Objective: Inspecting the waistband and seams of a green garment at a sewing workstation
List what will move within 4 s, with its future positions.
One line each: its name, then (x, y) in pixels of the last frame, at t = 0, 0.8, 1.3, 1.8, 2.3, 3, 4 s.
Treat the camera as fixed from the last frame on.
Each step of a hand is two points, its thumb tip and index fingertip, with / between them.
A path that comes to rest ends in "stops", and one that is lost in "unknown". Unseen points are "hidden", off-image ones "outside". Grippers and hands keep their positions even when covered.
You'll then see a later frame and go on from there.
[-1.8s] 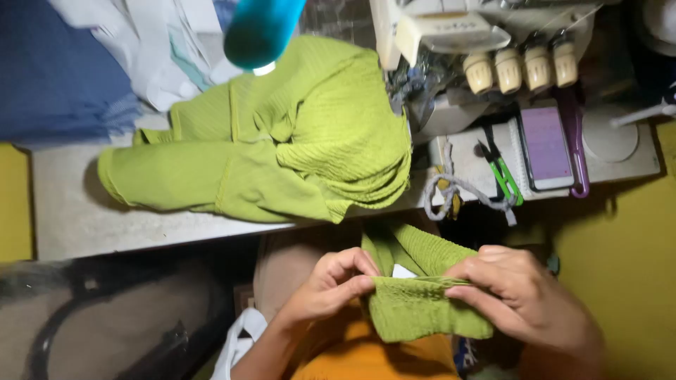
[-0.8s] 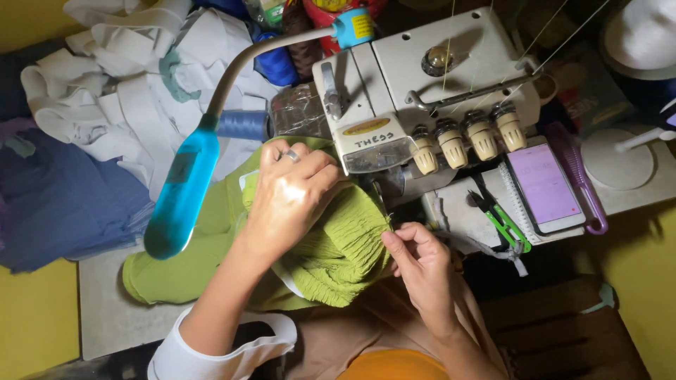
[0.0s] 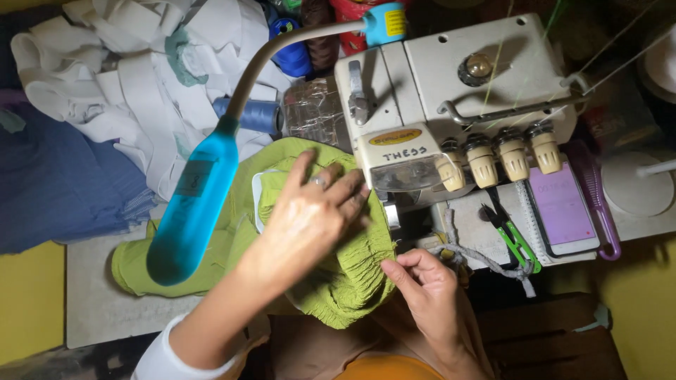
green crinkled garment: (243, 227) (266, 241) (265, 209) (254, 256) (271, 236) (288, 261) (289, 256)
green waistband with white elastic: (343, 269) (321, 239) (317, 216) (295, 206) stops
left hand: (371, 218)/(366, 187) (375, 212)/(355, 131) (344, 297)/(305, 232) (165, 103)/(128, 57) (255, 313)/(237, 308) outside/(345, 362) (301, 316)/(294, 315)
right hand: (386, 267)/(391, 270) (388, 220)/(403, 248) (381, 205)/(411, 240) (393, 286)/(381, 319) (416, 298)/(381, 290) (401, 281)/(372, 278) (364, 307)/(399, 277)

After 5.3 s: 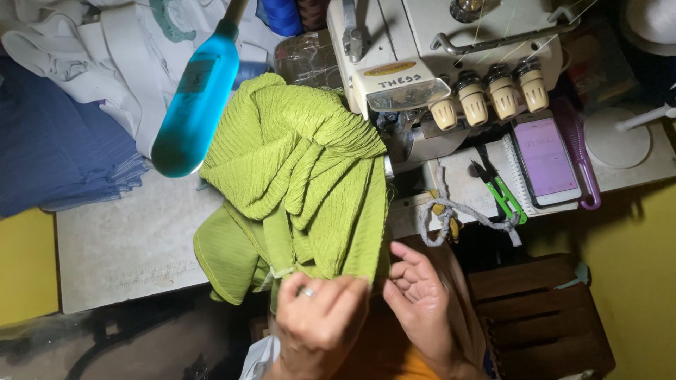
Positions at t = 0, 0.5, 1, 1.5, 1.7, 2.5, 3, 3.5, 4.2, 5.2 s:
green crinkled garment: (290, 206) (297, 205) (318, 207) (303, 205) (303, 204) (277, 198) (281, 204) (292, 205) (292, 200) (293, 198)
green waistband with white elastic: (296, 137) (296, 137) (298, 95) (309, 113) (307, 116) (328, 205) (345, 209) (355, 210) (358, 210) (336, 197)
left hand: (370, 289)/(366, 280) (391, 283)/(389, 272) (310, 174)/(314, 140) (260, 108)/(293, 35) (276, 71)/(293, 71) (310, 282)/(280, 292) (329, 281)/(321, 284) (347, 293)/(354, 272) (373, 308)/(380, 288) (328, 275)/(324, 285)
right hand: (382, 282)/(391, 245) (389, 271)/(391, 287) (381, 278)/(381, 281) (373, 262)/(389, 272) (396, 253)/(396, 245) (379, 221)/(402, 230) (367, 255)/(352, 227) (351, 286)/(343, 265) (362, 300)/(369, 310) (391, 266)/(391, 277)

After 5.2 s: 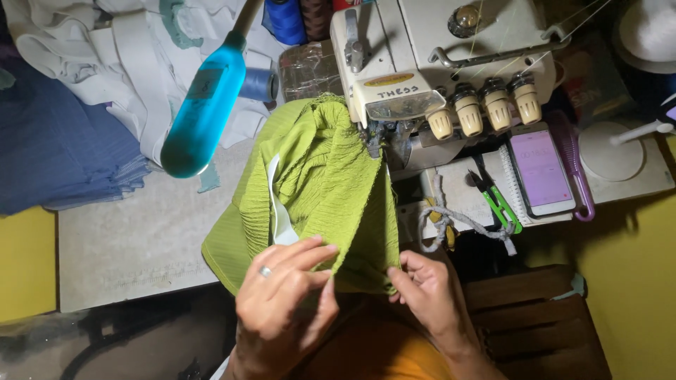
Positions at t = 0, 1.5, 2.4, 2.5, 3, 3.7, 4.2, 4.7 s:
green crinkled garment: (296, 201) (269, 185) (298, 205) (294, 206) (257, 248) (299, 226) (294, 230) (298, 241)
green waistband with white elastic: (338, 201) (327, 150) (294, 139) (294, 139) (294, 139) (294, 139) (294, 139) (303, 190)
left hand: (329, 275)/(325, 284) (388, 245)/(344, 174) (331, 274)/(325, 261) (315, 270)/(316, 275) (316, 339)/(318, 303) (353, 319)/(357, 313) (265, 220)/(256, 191) (243, 225)/(250, 230)
right hand: (390, 271)/(389, 281) (391, 194)/(378, 191) (389, 236)/(384, 242) (385, 238)/(382, 235) (403, 236)/(367, 237) (353, 289)/(345, 280) (384, 271)/(374, 276) (379, 249)/(353, 251)

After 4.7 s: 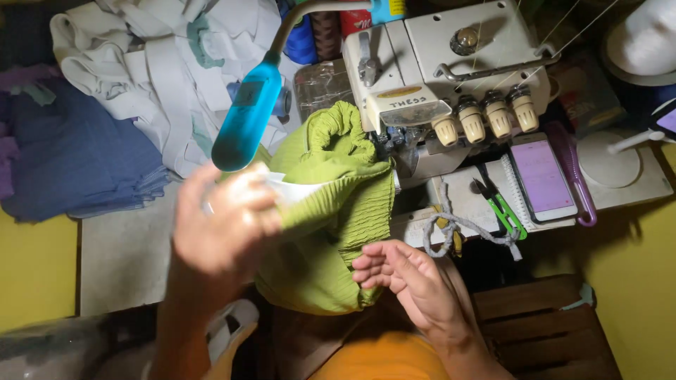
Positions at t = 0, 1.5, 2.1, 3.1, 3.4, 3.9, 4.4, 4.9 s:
green crinkled garment: (317, 237) (293, 211) (291, 219) (295, 211) (293, 208) (287, 200) (279, 198) (320, 228)
green waistband with white elastic: (317, 195) (356, 226) (362, 228) (364, 215) (366, 205) (353, 167) (334, 150) (281, 201)
left hand: (268, 222)/(274, 228) (339, 305)/(312, 306) (368, 322)/(375, 304) (365, 308)/(363, 312) (382, 271)/(381, 281) (389, 211)/(388, 217) (387, 192)/(389, 177) (221, 204)/(199, 192)
right hand: (389, 249)/(364, 252) (351, 305)/(347, 284) (358, 318)/(356, 318) (388, 339)/(391, 343) (389, 324)/(399, 327) (385, 284)/(383, 268) (395, 232)/(401, 231) (385, 243)/(385, 219)

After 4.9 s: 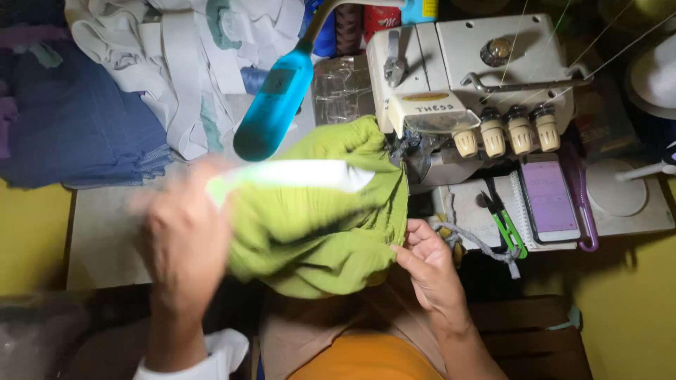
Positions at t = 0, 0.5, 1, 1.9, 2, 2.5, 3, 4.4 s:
green crinkled garment: (327, 227) (308, 216) (301, 214) (315, 182) (310, 193) (300, 194) (300, 195) (304, 187)
green waistband with white elastic: (290, 195) (318, 183) (318, 183) (323, 214) (322, 215) (349, 213) (367, 237) (372, 208)
left hand: (230, 192)/(208, 177) (398, 269)/(360, 268) (361, 287)/(384, 267) (346, 262)/(352, 252) (363, 291)/(365, 296) (340, 252)/(325, 258) (335, 246)/(337, 220) (347, 270)/(340, 264)
right hand: (390, 248)/(393, 224) (422, 243)/(402, 229) (371, 252)/(363, 255) (415, 250)/(413, 233) (415, 253)/(397, 237) (367, 261)/(361, 238) (374, 267)/(356, 244) (400, 249)/(404, 232)

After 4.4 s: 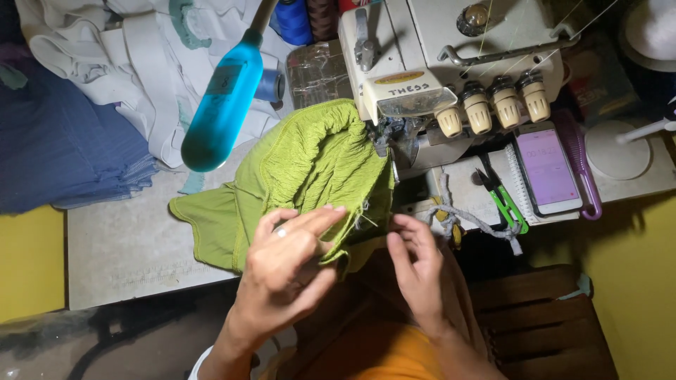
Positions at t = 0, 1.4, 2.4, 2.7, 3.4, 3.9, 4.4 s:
green crinkled garment: (280, 185) (277, 181) (299, 188) (295, 191) (295, 196) (305, 179) (305, 181)
green waistband with white elastic: (349, 201) (340, 149) (348, 182) (305, 149) (299, 159) (312, 192) (308, 174)
left hand: (333, 266)/(325, 261) (365, 190)/(364, 184) (341, 268)/(330, 226) (376, 240)/(379, 221) (368, 286)/(357, 305) (335, 256)/(318, 233) (365, 241)/(355, 234)
right hand: (393, 237)/(396, 219) (395, 206)/(379, 190) (406, 228)/(401, 225) (394, 233)/(391, 240) (402, 231)/(399, 224) (369, 237)/(371, 250) (373, 251)/(359, 233)

